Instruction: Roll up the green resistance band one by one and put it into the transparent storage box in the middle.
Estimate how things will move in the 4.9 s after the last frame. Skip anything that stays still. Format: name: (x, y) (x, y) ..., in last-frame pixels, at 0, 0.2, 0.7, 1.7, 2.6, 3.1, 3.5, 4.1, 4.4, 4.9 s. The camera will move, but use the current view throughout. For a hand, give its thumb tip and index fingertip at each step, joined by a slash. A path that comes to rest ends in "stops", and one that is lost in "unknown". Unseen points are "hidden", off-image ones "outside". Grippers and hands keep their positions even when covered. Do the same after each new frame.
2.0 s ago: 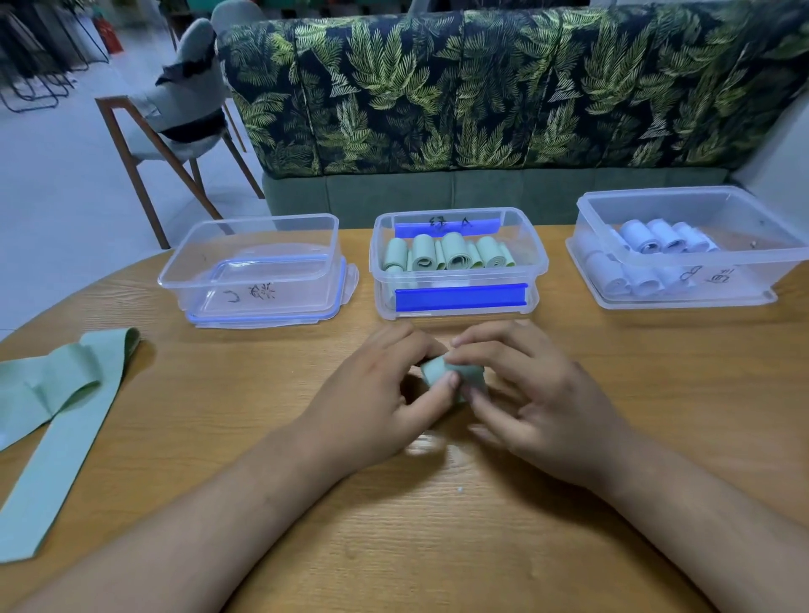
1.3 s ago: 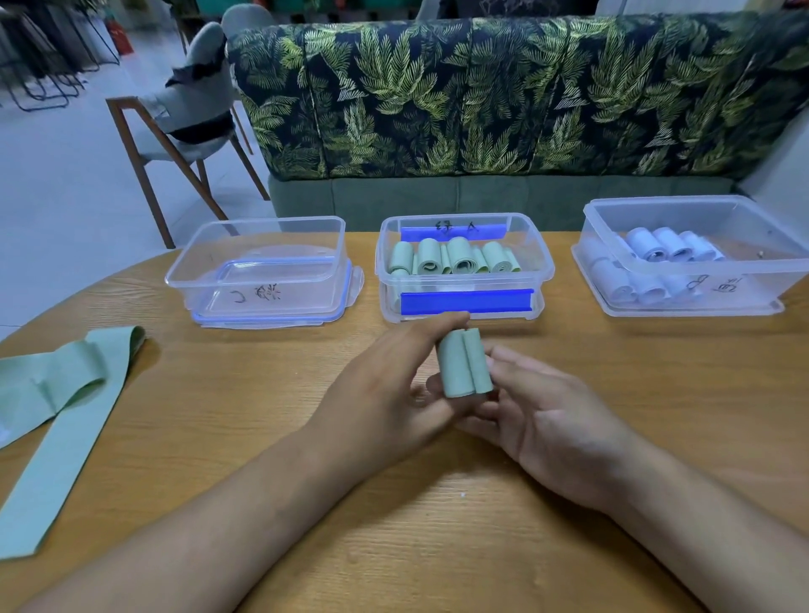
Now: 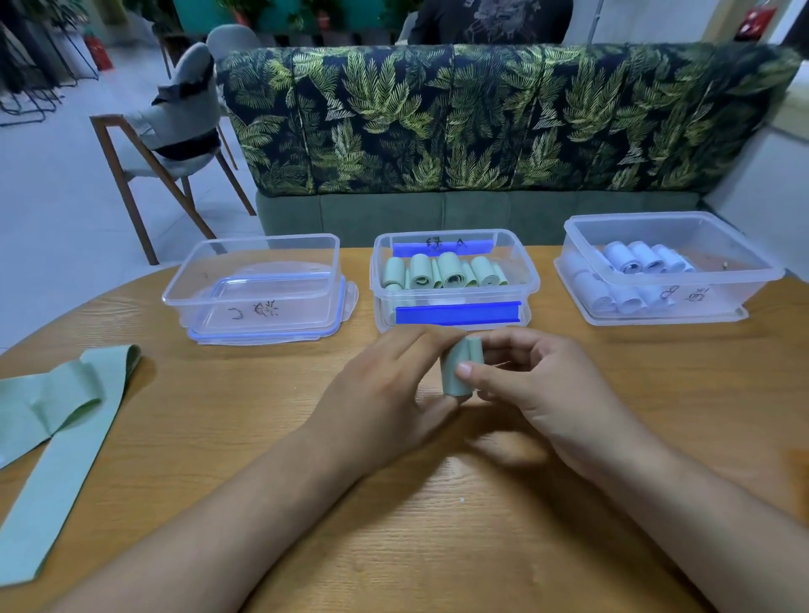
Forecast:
green resistance band: (460, 367) (453, 301) (431, 284) (421, 292) (419, 290) (419, 293) (419, 293) (419, 293) (419, 293) hidden
green resistance band: (40, 404) (40, 404) (40, 404) (40, 404) (40, 404) (40, 404) (40, 404) (8, 418) (165, 396) (424, 428)
left hand: (458, 384)/(454, 334) (430, 350)/(405, 280) (396, 345)/(386, 291) (396, 348)/(387, 287) (396, 348)/(387, 287) (205, 404)/(209, 378) (31, 505)/(4, 491) outside (42, 491)/(10, 457) (371, 494)/(385, 480)
right hand: (463, 372)/(463, 352) (454, 306)/(460, 282) (426, 278)/(442, 272) (438, 282)/(454, 281) (437, 281)/(451, 287) (290, 330)/(298, 344) (93, 452)/(83, 425) outside (176, 428)/(154, 421) (549, 474)/(523, 443)

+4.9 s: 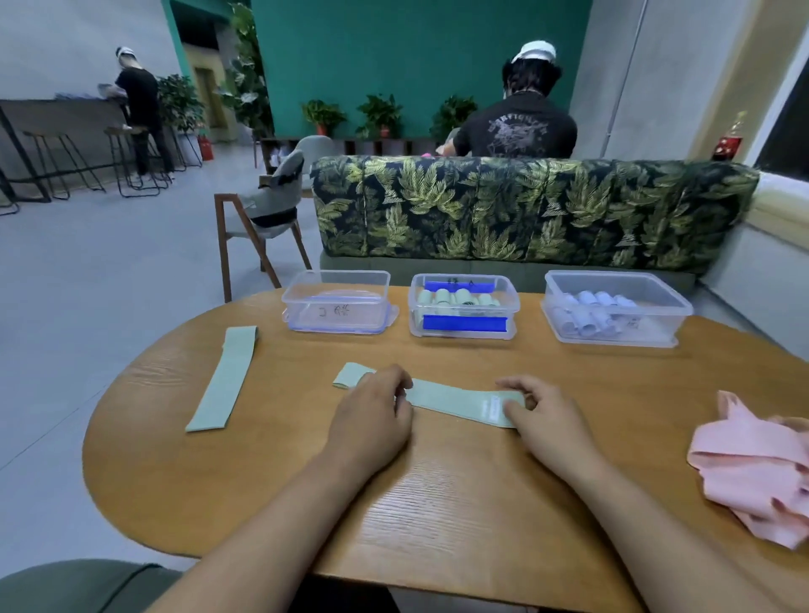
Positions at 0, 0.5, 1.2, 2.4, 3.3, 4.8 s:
green resistance band: (436, 397) (443, 398) (453, 417) stops
left hand: (400, 400)/(409, 393) (407, 411)/(414, 408) (412, 420)/(427, 405) (452, 499)/(457, 493) (458, 511)/(455, 502) (455, 492)/(459, 489)
right hand: (509, 405)/(494, 385) (503, 431)/(506, 414) (476, 510)/(470, 488) (483, 503)/(474, 494) (478, 513)/(475, 506) (480, 501)/(471, 491)

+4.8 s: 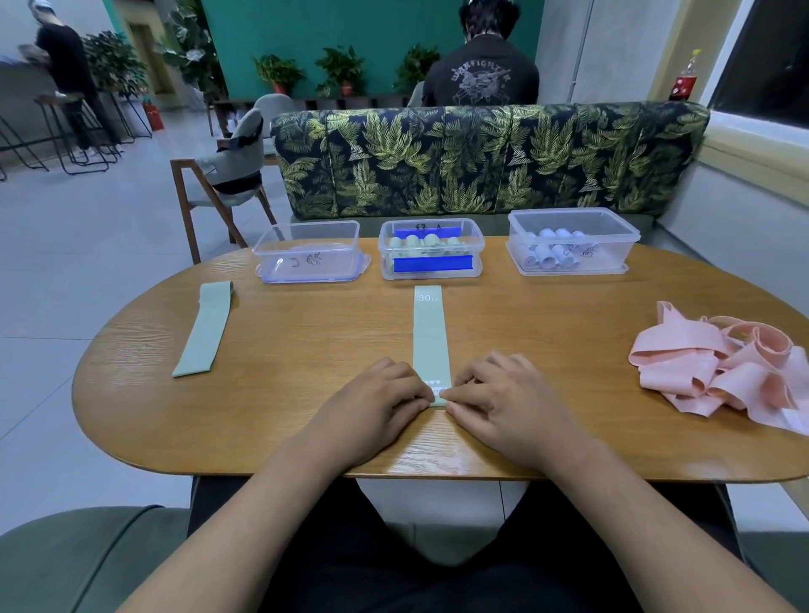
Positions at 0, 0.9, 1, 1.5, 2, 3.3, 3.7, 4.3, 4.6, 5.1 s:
green resistance band: (431, 345) (431, 341) (430, 339) (429, 336) (430, 334) (428, 332) (429, 329) (431, 335) (428, 328) (427, 319)
left hand: (427, 399)/(431, 398) (416, 390)/(425, 381) (415, 391)/(425, 383) (413, 387)/(423, 373) (398, 379)/(429, 363) (397, 372)/(417, 359) (399, 376)/(426, 362) (428, 337)/(446, 337) (428, 336)/(434, 329) (417, 305)/(422, 296)
right hand: (449, 403)/(441, 399) (456, 394)/(437, 382) (456, 393)/(437, 382) (464, 393)/(441, 382) (464, 393)/(439, 378) (446, 373)/(436, 367) (444, 360)/(433, 360) (447, 368)/(441, 360) (447, 358)/(439, 355) (440, 345)/(432, 341)

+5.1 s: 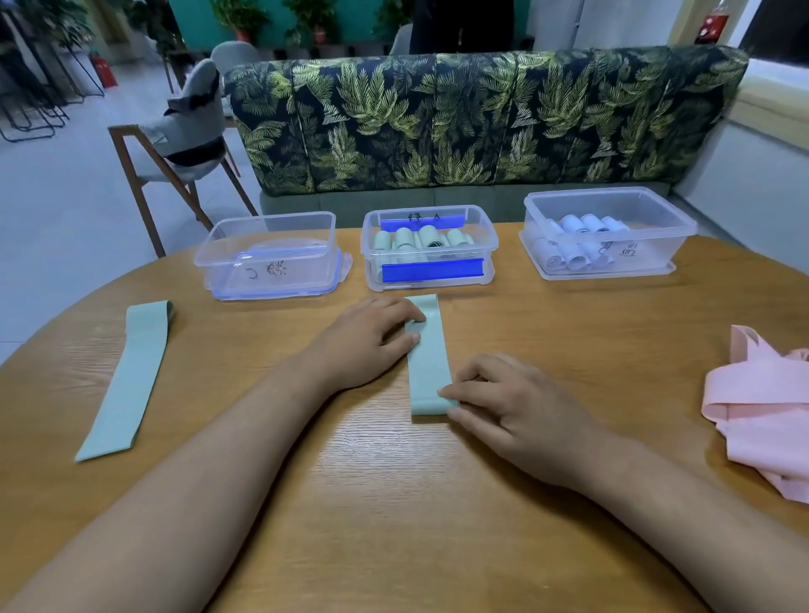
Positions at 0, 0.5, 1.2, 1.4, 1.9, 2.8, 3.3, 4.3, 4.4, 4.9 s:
green resistance band: (430, 358) (428, 354) (427, 345) (425, 337) (426, 335) (423, 326) (423, 318) (423, 307) (423, 304) (422, 298)
left hand: (416, 333)/(421, 317) (416, 334)/(421, 318) (415, 333)/(423, 322) (418, 371)/(426, 363) (416, 365)/(422, 361) (417, 362)/(419, 343) (409, 354)/(420, 335) (408, 334)/(417, 306) (409, 329)/(416, 303) (413, 307)/(412, 292)
right hand: (451, 407)/(439, 394) (449, 394)/(455, 392) (450, 380)/(442, 373) (447, 372)/(437, 370) (450, 384)/(452, 366) (452, 364)/(445, 358) (453, 355)/(435, 330) (451, 331)/(432, 302) (450, 322)/(433, 297) (447, 319)/(431, 295)

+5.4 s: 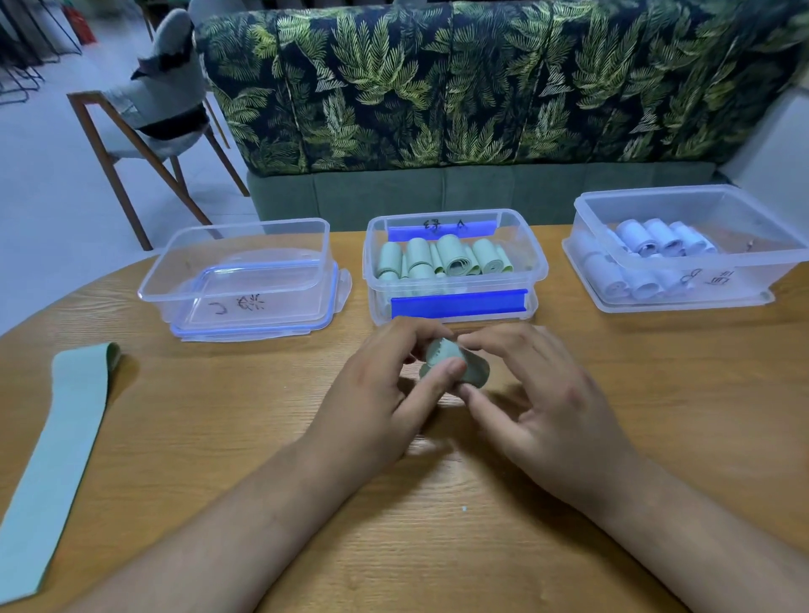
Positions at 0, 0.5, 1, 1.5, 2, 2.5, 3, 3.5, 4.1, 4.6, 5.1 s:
green resistance band: (455, 363) (472, 357) (441, 368) (458, 321) (465, 262) (456, 278) (453, 278) (450, 276) (447, 290) (447, 290) hidden
green resistance band: (58, 468) (58, 468) (58, 468) (58, 468) (58, 468) (58, 468) (58, 468) (58, 468) (58, 468) (47, 446) (205, 524)
left hand: (449, 360)/(446, 339) (448, 365)/(453, 321) (468, 385)/(433, 360) (418, 329)/(416, 321) (412, 347)/(400, 285) (413, 348)/(398, 287) (414, 349)/(398, 285) (414, 350)/(397, 285) (131, 458)/(122, 426) (28, 517)/(41, 476) (344, 535)/(347, 493)
right hand: (468, 385)/(466, 342) (491, 371)/(474, 341) (467, 400)/(448, 372) (469, 348)/(464, 315) (474, 265)/(496, 264) (467, 278)/(489, 277) (467, 266)/(482, 276) (469, 252)/(469, 272) (222, 345)/(255, 371) (132, 506)/(79, 459) (356, 499)/(312, 468)

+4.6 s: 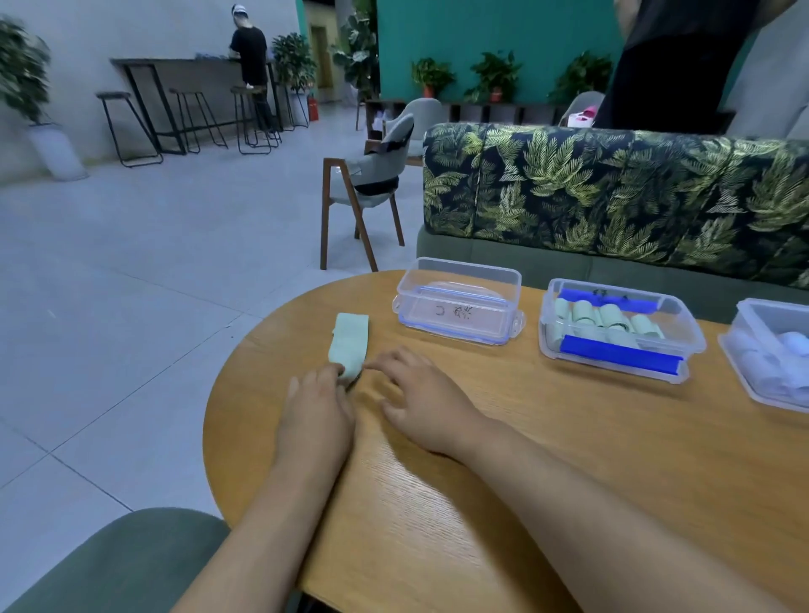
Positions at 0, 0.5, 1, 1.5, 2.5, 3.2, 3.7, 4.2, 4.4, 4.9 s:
green resistance band: (346, 358) (456, 420) (651, 536) (660, 545) (677, 489) (669, 486) (652, 494) (652, 524) (652, 524) (685, 557)
left hand: (333, 392)/(338, 374) (547, 446)/(551, 423) (551, 473)/(556, 449) (572, 449)/(556, 425) (511, 397)/(527, 391) (541, 405)/(532, 389) (546, 404)/(546, 417) (588, 505)/(592, 485) (606, 532)/(602, 497) outside
right hand: (387, 406)/(367, 368) (536, 446)/(512, 415) (736, 552)/(712, 482) (735, 556)/(739, 543) (782, 562)/(794, 501) outside (784, 537)/(754, 520) (724, 537)/(706, 497) (723, 550)/(701, 505) outside

